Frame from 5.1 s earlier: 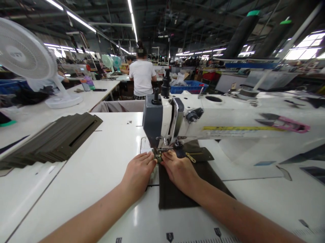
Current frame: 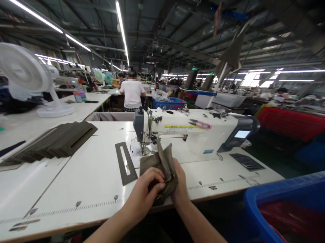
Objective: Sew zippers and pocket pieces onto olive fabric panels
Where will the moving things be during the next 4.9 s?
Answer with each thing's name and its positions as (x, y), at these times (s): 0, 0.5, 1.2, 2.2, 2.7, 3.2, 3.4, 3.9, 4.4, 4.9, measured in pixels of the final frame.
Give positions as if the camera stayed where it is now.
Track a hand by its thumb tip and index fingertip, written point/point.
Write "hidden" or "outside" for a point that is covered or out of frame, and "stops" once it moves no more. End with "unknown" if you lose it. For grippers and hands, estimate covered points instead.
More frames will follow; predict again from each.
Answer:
olive fabric pocket with gold zipper: (161, 170) (166, 165) (193, 184) (167, 179) (167, 178) (166, 177) (165, 179) (163, 176) (166, 173) (165, 174)
olive slotted facing strip: (125, 163) (125, 163) (125, 163) (125, 163) (125, 163) (125, 163) (119, 145) (121, 176) (118, 180) (119, 179)
left hand: (163, 183)/(165, 187) (160, 173)/(162, 179) (158, 157)/(158, 161) (157, 199)/(149, 162) (153, 196)/(153, 161) (146, 175)/(149, 169) (130, 168)/(129, 156) (114, 233)/(127, 178) (115, 231)/(125, 180) (117, 200)/(126, 178)
right hand: (166, 160)/(159, 160) (179, 156)/(176, 159) (214, 144)/(212, 144) (179, 168)/(174, 160) (155, 170)/(152, 158) (154, 172)/(151, 159) (153, 173)/(146, 162) (152, 177)/(142, 176) (153, 171)/(146, 164) (154, 169)/(149, 160)

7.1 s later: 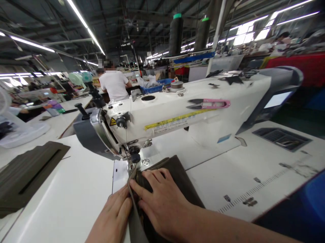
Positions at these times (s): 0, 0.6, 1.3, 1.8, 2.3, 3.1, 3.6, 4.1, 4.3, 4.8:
olive fabric pocket with gold zipper: (168, 197) (166, 197) (168, 196) (164, 207) (158, 191) (165, 194) (160, 185) stops
olive slotted facing strip: (136, 209) (136, 216) (140, 208) (131, 228) (129, 210) (131, 213) (136, 203) (126, 204) stops
left hand: (131, 216)/(139, 196) (125, 212)/(136, 194) (124, 210)/(137, 191) (126, 206)/(139, 189) (124, 188)/(134, 175) (127, 188)/(135, 177) (128, 183)/(136, 175) (125, 187)/(134, 175) (126, 188)/(135, 175) (130, 198)/(135, 191)
right hand: (138, 202)/(130, 183) (138, 200)/(133, 177) (143, 205)/(138, 181) (151, 204)/(132, 187) (145, 188)/(131, 174) (147, 188)/(135, 174) (142, 182)/(133, 170) outside (138, 238)/(128, 224) (140, 234)/(135, 231)

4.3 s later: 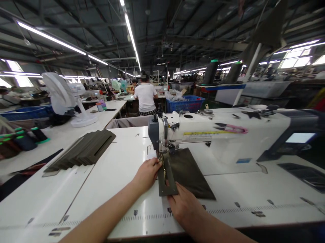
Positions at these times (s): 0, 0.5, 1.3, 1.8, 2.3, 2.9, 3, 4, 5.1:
olive fabric pocket with gold zipper: (185, 173) (185, 173) (181, 163) (181, 161) (181, 161) (181, 161) (180, 161) (182, 160) (180, 157)
olive slotted facing strip: (166, 173) (165, 172) (165, 164) (163, 164) (161, 160) (164, 162) (164, 163) (164, 161) (164, 157)
left hand: (158, 170)/(164, 164) (160, 177)/(164, 174) (161, 166)/(164, 165) (159, 163)/(163, 165) (157, 172)/(159, 171) (165, 179)/(169, 182) (163, 178)/(166, 181) (164, 182)/(163, 184) (159, 166)/(164, 166)
right hand: (170, 195)/(162, 188) (169, 196)/(164, 196) (166, 178)/(163, 181) (163, 170)/(161, 163) (167, 159)/(165, 161) (167, 158)/(165, 161) (167, 157)/(165, 160) (168, 163)/(167, 161) (167, 170)/(160, 171)

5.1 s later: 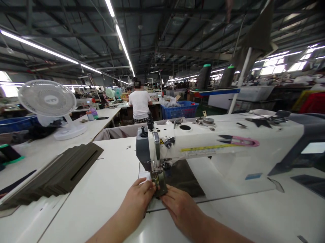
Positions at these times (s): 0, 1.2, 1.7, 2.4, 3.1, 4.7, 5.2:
olive fabric pocket with gold zipper: (179, 179) (177, 173) (178, 172) (178, 171) (189, 194) (181, 197) (184, 195)
olive slotted facing strip: (159, 180) (157, 179) (157, 178) (155, 175) (175, 179) (176, 181) (173, 178)
left hand: (153, 194)/(160, 191) (154, 187)/(157, 189) (153, 186)/(156, 188) (152, 184)/(154, 187) (168, 205)/(170, 209) outside/(210, 227) (213, 238)/(215, 209)
right hand: (163, 200)/(154, 202) (164, 186)/(156, 182) (163, 185)/(157, 182) (159, 185)/(156, 180) (172, 237)/outside unknown

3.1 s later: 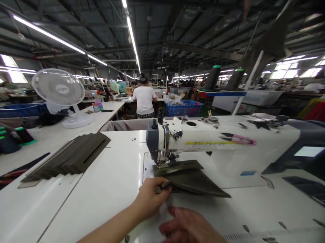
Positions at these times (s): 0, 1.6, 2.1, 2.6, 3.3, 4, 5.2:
olive fabric pocket with gold zipper: (189, 180) (181, 183) (183, 181) (186, 186) (185, 189) (186, 186) (183, 185)
left hand: (170, 186)/(172, 191) (195, 219)/(205, 206) (206, 214)/(210, 194) (157, 177)/(159, 174) (156, 175)/(160, 174) (158, 173)/(159, 174) (156, 169)/(158, 171)

